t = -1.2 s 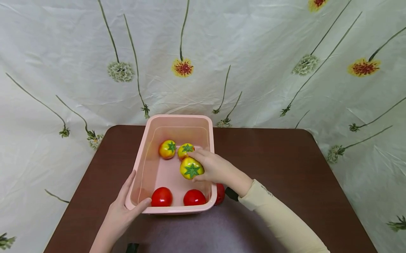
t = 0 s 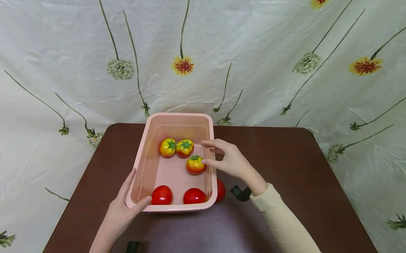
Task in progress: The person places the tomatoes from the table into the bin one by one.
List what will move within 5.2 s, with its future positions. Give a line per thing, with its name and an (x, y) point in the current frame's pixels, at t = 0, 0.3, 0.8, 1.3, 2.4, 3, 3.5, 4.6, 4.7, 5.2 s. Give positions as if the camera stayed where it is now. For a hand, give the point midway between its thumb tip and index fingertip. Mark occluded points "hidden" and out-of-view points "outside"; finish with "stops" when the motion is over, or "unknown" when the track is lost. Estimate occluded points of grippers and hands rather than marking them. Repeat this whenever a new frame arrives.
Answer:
red tomato: (219, 191) (219, 191) (219, 191) (219, 191) (222, 189) (222, 189) (224, 182) (234, 153) (233, 151) (216, 147)
right hand: (194, 153) (209, 149) (219, 165) (212, 183) (207, 188) (207, 188) (214, 181) (226, 152) (225, 149) (208, 145)

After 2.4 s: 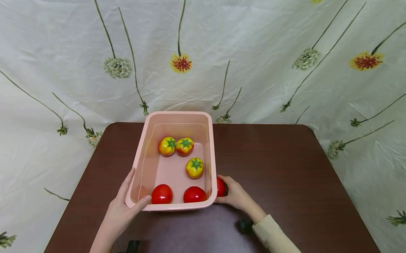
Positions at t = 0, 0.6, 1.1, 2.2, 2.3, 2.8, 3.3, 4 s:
red tomato: (221, 188) (222, 187) (224, 180) (233, 151) (232, 149) (215, 145) (197, 154) (189, 171)
right hand: (207, 187) (207, 187) (214, 179) (225, 150) (224, 147) (208, 144) (189, 153) (180, 171)

